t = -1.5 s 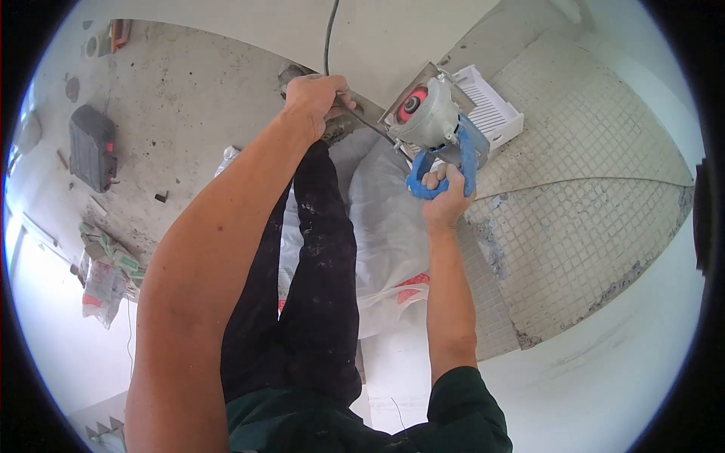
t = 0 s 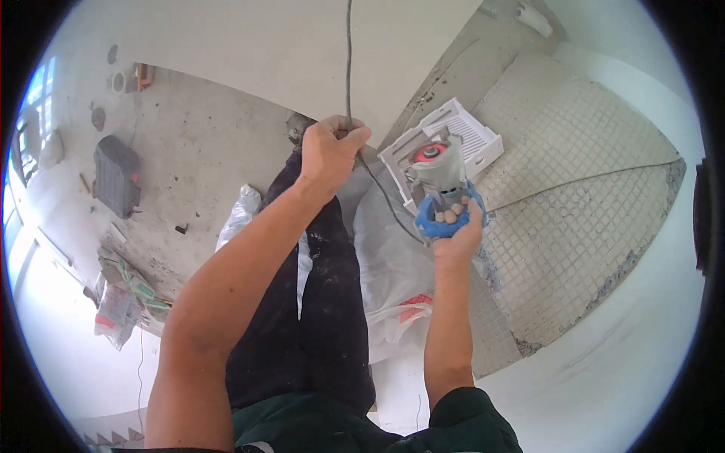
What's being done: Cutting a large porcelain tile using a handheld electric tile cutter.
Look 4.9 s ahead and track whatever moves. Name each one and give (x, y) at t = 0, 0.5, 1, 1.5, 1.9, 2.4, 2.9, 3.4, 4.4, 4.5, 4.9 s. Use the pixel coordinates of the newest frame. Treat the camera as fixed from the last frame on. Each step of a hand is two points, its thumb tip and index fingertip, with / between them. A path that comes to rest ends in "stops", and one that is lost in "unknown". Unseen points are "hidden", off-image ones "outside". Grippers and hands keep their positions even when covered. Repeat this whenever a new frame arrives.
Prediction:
blue and grey electric tile cutter: (442, 183) (465, 193) (466, 116) hidden hidden hidden outside outside outside stops
large beige porcelain tile: (312, 48) (312, 48) (312, 48) (312, 48) (312, 48) (312, 48) (312, 48) (312, 48) (312, 48) (312, 48) outside
black power cord: (349, 79) (311, 38) outside outside hidden outside outside stops
left hand: (361, 132)/(359, 133) (291, 83)/(299, 85) (171, 16)/(187, 7) unknown
right hand: (470, 199)/(465, 201) (512, 209)/(502, 209) (549, 149)/(540, 152) unknown

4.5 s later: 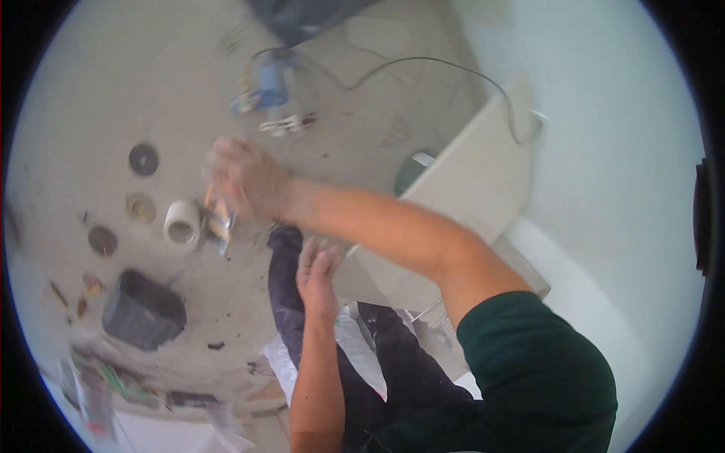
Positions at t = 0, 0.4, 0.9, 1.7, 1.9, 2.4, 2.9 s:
large beige porcelain tile: (459, 215) (449, 208) (460, 195) (410, 202) (417, 204) (425, 210) (423, 271)
black power cord: (385, 66) (385, 66) (434, 58) (521, 147) stops
left hand: (326, 254)/(319, 239) (330, 267)/(318, 253) (338, 252)/(329, 242) (351, 200)/(336, 195) (375, 163)/(356, 155) (381, 154)/(356, 142) (383, 273)/(355, 273)
right hand: (233, 187)/(222, 166) (490, 148)/(500, 147) (505, 133)/(508, 132) (468, 246)/(469, 250) (458, 256)/(456, 264) (459, 257)/(448, 258) (447, 321)/(437, 320)

